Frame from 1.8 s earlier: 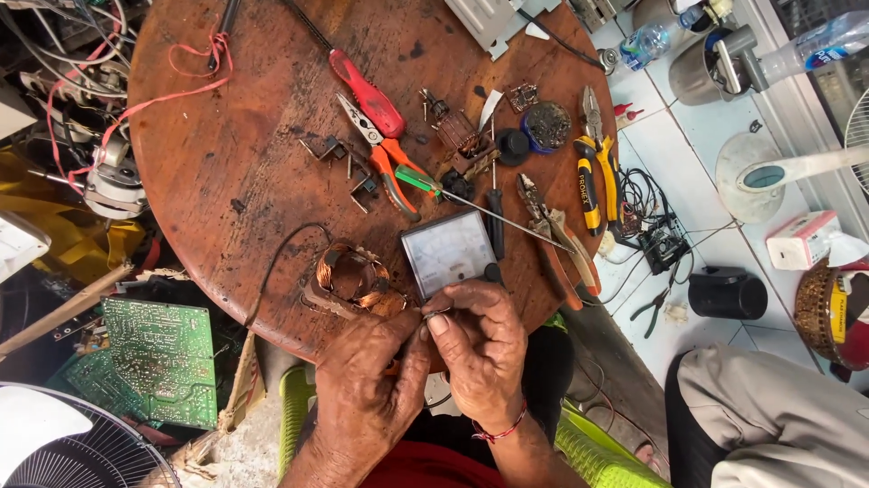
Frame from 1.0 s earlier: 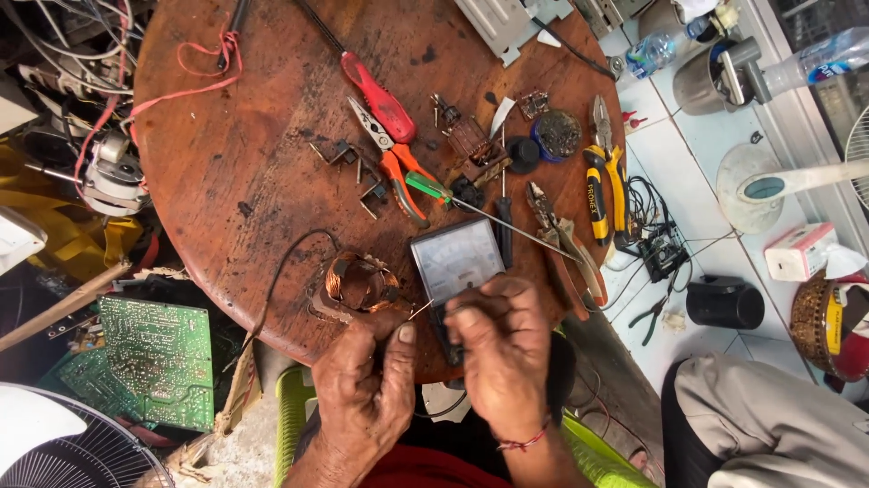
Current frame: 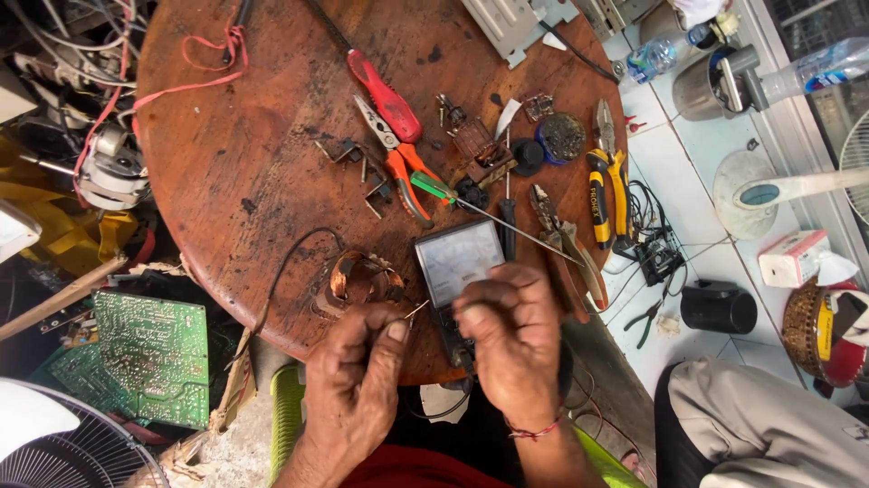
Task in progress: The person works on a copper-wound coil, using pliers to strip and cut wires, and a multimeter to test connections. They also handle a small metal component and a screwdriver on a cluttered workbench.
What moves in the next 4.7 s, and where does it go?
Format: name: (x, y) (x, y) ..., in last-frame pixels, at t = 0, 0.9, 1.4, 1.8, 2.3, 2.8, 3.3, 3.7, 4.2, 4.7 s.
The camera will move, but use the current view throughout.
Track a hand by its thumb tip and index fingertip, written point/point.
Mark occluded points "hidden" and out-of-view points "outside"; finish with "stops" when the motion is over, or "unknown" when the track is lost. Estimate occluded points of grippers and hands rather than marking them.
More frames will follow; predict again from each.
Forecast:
small metal scraper blade: (428, 312) (416, 311) (416, 315) (434, 303) (430, 308) (426, 313) (424, 308) (456, 314) (457, 322) (457, 322)
left hand: (399, 330)/(405, 330) (386, 324)/(392, 343) (394, 325)/(397, 341) (409, 335)/(406, 326) (411, 335)/(412, 331) (406, 327)/(414, 329) (405, 327)/(414, 335) (429, 344)/(423, 332) (445, 351)/(438, 338) (445, 353)/(440, 339)
right hand: (470, 313)/(493, 279) (422, 315)/(441, 275) (421, 319)/(440, 277) (433, 311)/(459, 297) (498, 301)/(523, 293) (429, 323)/(451, 293) (429, 313)/(455, 300) (469, 322)/(487, 299) (467, 329)/(477, 307) (460, 334)/(478, 313)

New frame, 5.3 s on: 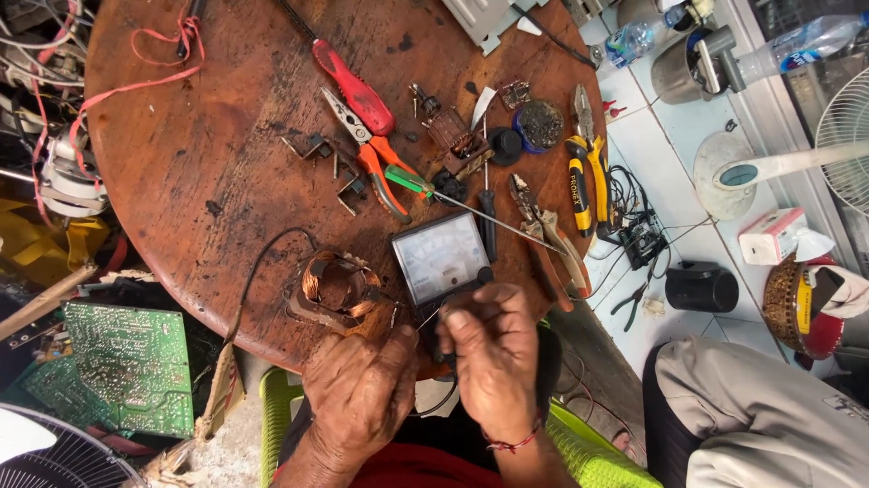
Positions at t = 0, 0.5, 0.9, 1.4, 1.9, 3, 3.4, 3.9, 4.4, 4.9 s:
small metal scraper blade: (444, 308) (427, 324) (421, 324) (414, 322) (413, 321) (399, 323) (404, 318) (425, 324) (418, 316) (405, 324)
left hand: (409, 349)/(408, 332) (413, 353)/(406, 335) (396, 343)/(394, 334) (389, 339)/(395, 339) (391, 341)/(398, 342) (376, 336)/(379, 344) (382, 341)/(387, 351) (391, 358)/(399, 334) (385, 343)/(396, 350) (386, 343)/(387, 360)
right hand: (454, 318)/(477, 301) (428, 336)/(453, 312) (487, 304)/(509, 293) (423, 330)/(450, 305) (421, 330)/(445, 304) (403, 333)/(429, 307) (399, 333)/(425, 312) (422, 337)/(454, 320) (424, 326)/(453, 299) (405, 335)/(427, 304)

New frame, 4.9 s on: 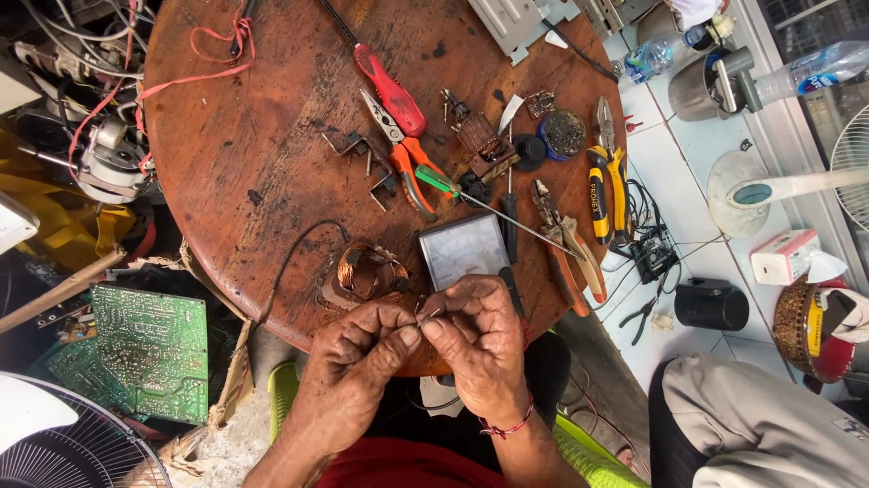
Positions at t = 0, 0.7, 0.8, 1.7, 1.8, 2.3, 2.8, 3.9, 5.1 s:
small metal scraper blade: (430, 314) (436, 312) (434, 312) (458, 297) (443, 301) (439, 306) (451, 298) (442, 303) hidden
left hand: (413, 331)/(412, 348) (418, 325)/(420, 340) (414, 326)/(417, 338) (413, 321)/(419, 322) (413, 322)/(419, 321) (416, 327)/(419, 328) (415, 325)/(406, 322) (411, 330)/(422, 318) (398, 324)/(399, 324)
right hand: (430, 325)/(452, 297) (438, 323)/(461, 293) (438, 322)/(460, 294) (465, 303)/(490, 280) (449, 310)/(468, 288) (433, 318)/(456, 298) (459, 308)/(480, 291) (443, 308)/(479, 301) (500, 282)/(526, 278)

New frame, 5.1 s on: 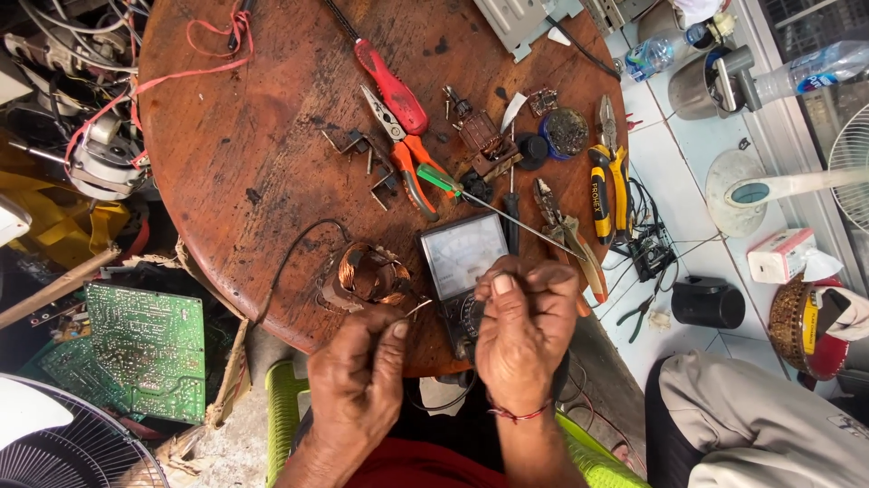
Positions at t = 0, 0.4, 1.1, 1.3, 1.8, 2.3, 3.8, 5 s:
small metal scraper blade: hidden (420, 313) (419, 317) (422, 316) (463, 312) (466, 304) (431, 303) (435, 303)
left hand: (399, 325)/(400, 325) (399, 324)/(399, 336) (400, 325)/(401, 335) (404, 333)/(412, 330) (444, 345)/(446, 322) (418, 319)/(422, 318) (409, 316)/(410, 334) (413, 325)/(412, 316)
right hand: (503, 284)/(529, 279) (429, 318)/(460, 300) (426, 325)/(453, 305) (427, 321)/(454, 307) (464, 317)/(490, 314) (470, 310)/(504, 289) (435, 311)/(462, 283) (439, 312)/(465, 283)

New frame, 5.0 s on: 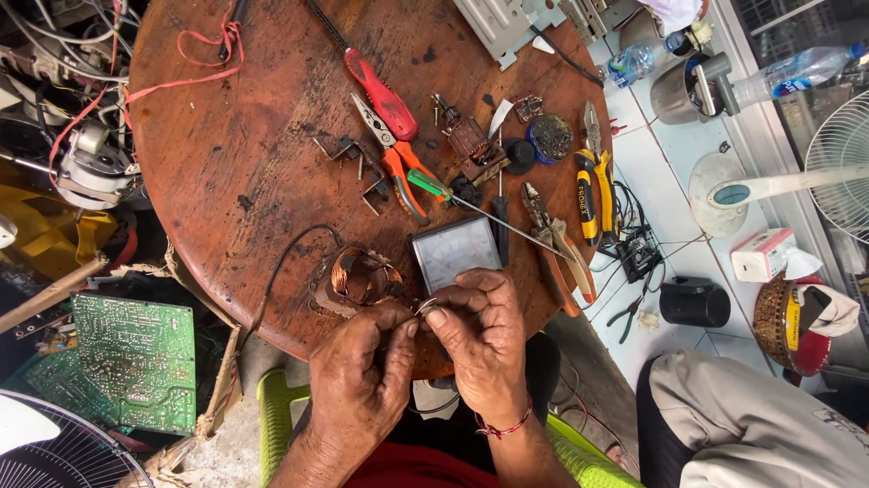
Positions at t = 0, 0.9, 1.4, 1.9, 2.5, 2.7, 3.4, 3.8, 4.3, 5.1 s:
small metal scraper blade: (429, 306) (441, 299) (422, 313) (419, 314) (416, 316) (413, 317) (432, 312) (441, 310) (429, 310) (427, 307)
left hand: (408, 328)/(406, 319) (409, 329)/(408, 324) (405, 327)/(409, 330) (390, 326)/(398, 321) (392, 325)/(395, 341) (391, 325)/(392, 342) (390, 326)/(401, 335) (405, 331)/(404, 325) (405, 331)/(401, 327) (393, 328)/(387, 321)
right hand: (432, 315)/(458, 286) (442, 306)/(476, 286) (427, 321)/(452, 289) (485, 276)/(516, 264) (422, 320)/(427, 316) (417, 323)/(427, 306) (495, 288)/(514, 275) (445, 314)/(464, 299) (434, 318)/(448, 296) (498, 279)/(525, 277)

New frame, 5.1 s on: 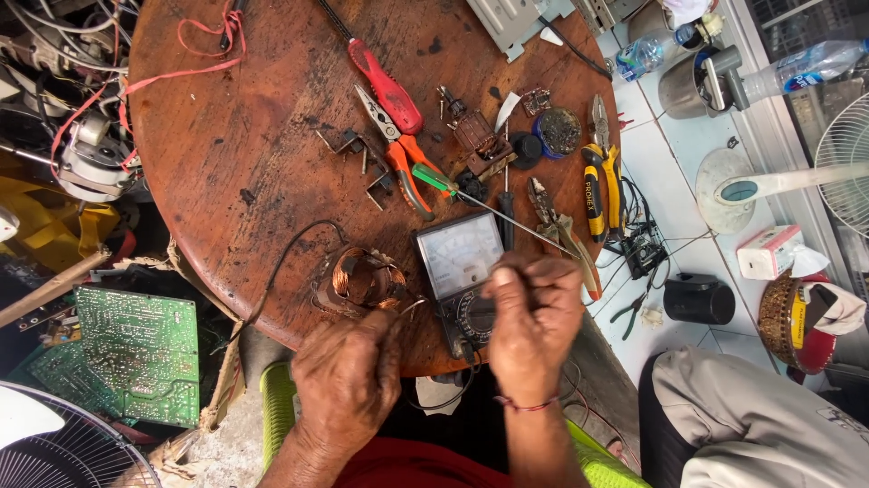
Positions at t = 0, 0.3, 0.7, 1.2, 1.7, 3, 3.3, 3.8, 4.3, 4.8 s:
small metal scraper blade: (430, 303) (429, 302) (425, 307) (421, 309) (417, 311) (407, 320) (408, 314) (407, 315) hidden hidden
left hand: (395, 324)/(389, 318) (402, 323)/(400, 318) (406, 327)/(407, 317) (392, 326)/(395, 322) (397, 321)/(395, 346) (389, 329)/(395, 342) (385, 325)/(392, 339) (390, 327)/(394, 343) (391, 328)/(397, 321) (346, 366)/(312, 319)
right hand: (501, 275)/(529, 273) (438, 309)/(461, 295) (428, 315)/(452, 300) (475, 293)/(500, 284) (422, 316)/(447, 304) (412, 324)/(432, 304) (415, 321)/(438, 300) (413, 321)/(432, 302) (520, 237)/(554, 230) (434, 131)/(441, 125)

